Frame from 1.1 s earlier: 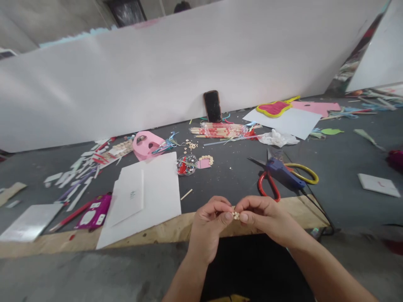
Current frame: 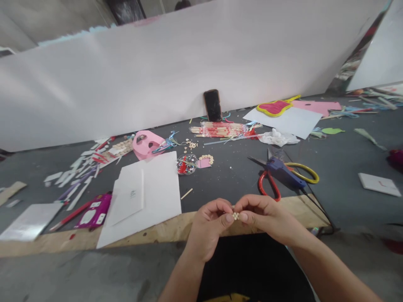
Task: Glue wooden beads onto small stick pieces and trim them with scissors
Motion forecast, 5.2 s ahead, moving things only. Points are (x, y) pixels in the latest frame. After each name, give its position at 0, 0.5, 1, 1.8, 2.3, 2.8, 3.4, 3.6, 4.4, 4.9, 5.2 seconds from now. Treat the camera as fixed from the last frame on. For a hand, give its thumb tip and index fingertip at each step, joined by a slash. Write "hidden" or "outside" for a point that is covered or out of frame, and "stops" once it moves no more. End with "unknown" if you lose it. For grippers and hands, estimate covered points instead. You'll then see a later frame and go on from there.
wooden bead cluster: (236, 216) (236, 214) (236, 214) (237, 214) (237, 214) (236, 213) (233, 190) (234, 192) (252, 197) (255, 182) (257, 178)
blue hot glue gun: (285, 174) (285, 174) (285, 174) (285, 174) (285, 174) (285, 174) (285, 174) (285, 174) (285, 174) (285, 174) (279, 167)
small wooden bead: hidden hidden hidden hidden hidden hidden hidden hidden (238, 182) (191, 196) (201, 201)
left hand: (236, 215)/(231, 217) (235, 214)/(231, 213) (237, 214)/(233, 216) (236, 213)/(235, 217) (237, 213)/(235, 217) (234, 211)/(235, 218) (207, 179)/(209, 174) (220, 172)/(222, 169) (237, 182)/(239, 184) (190, 194)/(190, 196) (200, 199)/(199, 202)
right hand: (238, 215)/(235, 214) (237, 215)/(235, 214) (238, 215)/(233, 213) (240, 214)/(232, 211) (240, 215)/(231, 210) (240, 217)/(232, 207) (235, 190)/(232, 190) (237, 192)/(233, 188) (255, 199)/(247, 189) (262, 182)/(254, 177) (280, 177)/(274, 171)

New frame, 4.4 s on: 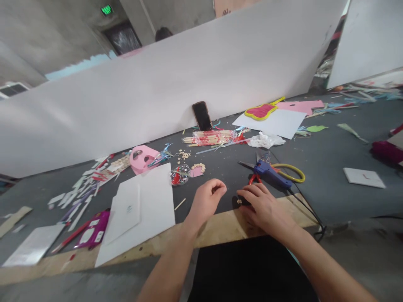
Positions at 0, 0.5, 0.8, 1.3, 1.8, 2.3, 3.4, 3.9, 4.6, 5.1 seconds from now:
wooden bead cluster: (239, 201) (240, 186) (242, 182) (242, 182) hidden hidden hidden hidden hidden hidden
blue hot glue gun: (271, 174) (271, 174) (263, 169) (267, 170) (265, 187) (256, 199) (255, 198) (255, 199) (258, 195) (263, 190)
small wooden bead: (225, 188) (179, 205) (188, 210) (222, 206) (218, 198) (215, 196) (216, 198) (217, 198) (212, 198) (211, 199)
left hand: (224, 187)/(227, 190) (178, 203)/(179, 206) (187, 208)/(188, 211) (222, 203)/(222, 207) (217, 196)/(216, 198) (215, 194)/(214, 198) (216, 195)/(215, 199) (216, 196)/(215, 199) (213, 198)/(211, 199) (212, 198)/(211, 200)
right hand: (244, 203)/(236, 193) (247, 185)/(241, 181) (263, 178)/(258, 173) (273, 175)/(271, 168) (273, 200)/(268, 194) (265, 209)/(256, 203) (264, 210)/(257, 205) (265, 211)/(259, 204) (277, 226)/(256, 195) (277, 223)/(263, 188)

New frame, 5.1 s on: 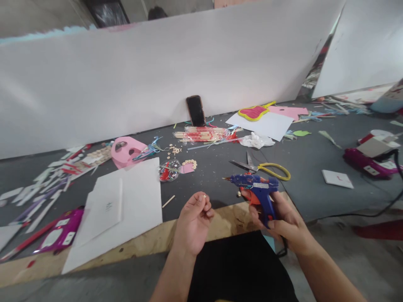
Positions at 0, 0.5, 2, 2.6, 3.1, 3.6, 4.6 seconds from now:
wooden bead cluster: hidden hidden (222, 208) (213, 213) stops
blue hot glue gun: (258, 188) (287, 163) (283, 168) stops
small wooden bead: (205, 196) (207, 200) (211, 211) (208, 213) (210, 212) (210, 212) hidden
left hand: (206, 195)/(204, 197) (206, 196)/(206, 199) (211, 208)/(211, 213) (206, 211)/(207, 215) stops
right hand: (268, 220)/(256, 186) (287, 173)/(288, 150) (225, 212)/(220, 205) (217, 216)/(209, 208) (217, 215)/(215, 212) stops

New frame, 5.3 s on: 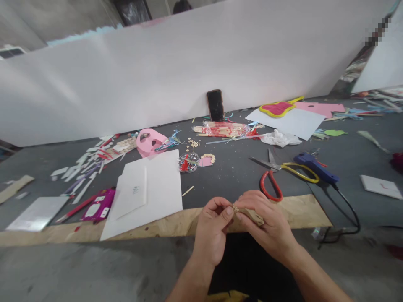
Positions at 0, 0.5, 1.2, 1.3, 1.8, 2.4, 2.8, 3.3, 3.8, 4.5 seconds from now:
wooden bead cluster: (236, 209) (237, 209) (238, 210) (239, 210) (246, 205) (243, 211) stops
left hand: (233, 207)/(229, 206) (234, 206)/(228, 204) (235, 206)/(230, 203) (235, 207)/(230, 202) (234, 207)/(235, 204) (237, 210)/(241, 209) (240, 210)/(240, 210) (240, 211)/(243, 213) (241, 210)/(245, 216) (234, 216)/(242, 208)
right hand: (239, 212)/(235, 209) (241, 213)/(236, 209) (243, 213)/(236, 208) (242, 213)/(235, 208) (250, 207)/(246, 203) (246, 212)/(240, 207) (245, 214)/(240, 209) (245, 214)/(240, 210) stops

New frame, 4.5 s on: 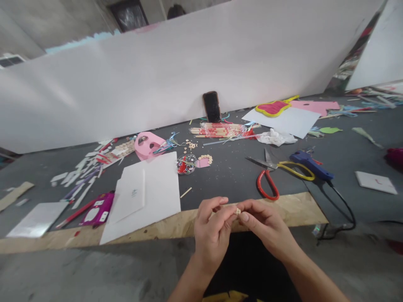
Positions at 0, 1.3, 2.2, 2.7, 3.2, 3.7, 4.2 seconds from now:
wooden bead cluster: (238, 211) (234, 210) (236, 214) (231, 212) (185, 180) hidden hidden
left hand: (230, 215)/(238, 207) (235, 209)/(241, 211) (237, 211)/(241, 215) (231, 210)/(234, 212) (182, 180)/(183, 180) (203, 164)/(205, 166) (207, 163)/(210, 164)
right hand: (240, 214)/(234, 213) (239, 216)/(234, 204) (238, 216)/(232, 211) (239, 214)/(233, 204) (273, 200)/(269, 201) (277, 204)/(273, 196) (274, 203)/(270, 198)

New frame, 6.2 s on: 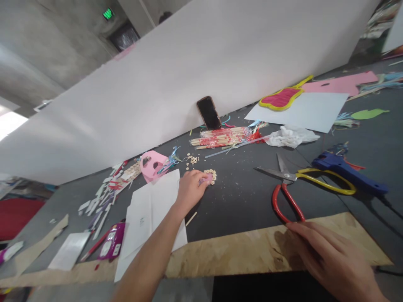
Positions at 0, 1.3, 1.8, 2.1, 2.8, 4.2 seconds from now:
left hand: (208, 180)/(209, 178) (213, 184)/(212, 182) (193, 176)/(195, 176) (186, 188)/(182, 176) (186, 191)/(189, 192) (188, 219)/(189, 222)
right hand: (296, 237)/(289, 227) (297, 235)/(290, 226) (299, 236)/(291, 227) (297, 236)/(291, 228) (294, 234)/(289, 226) (341, 221)/(335, 215)

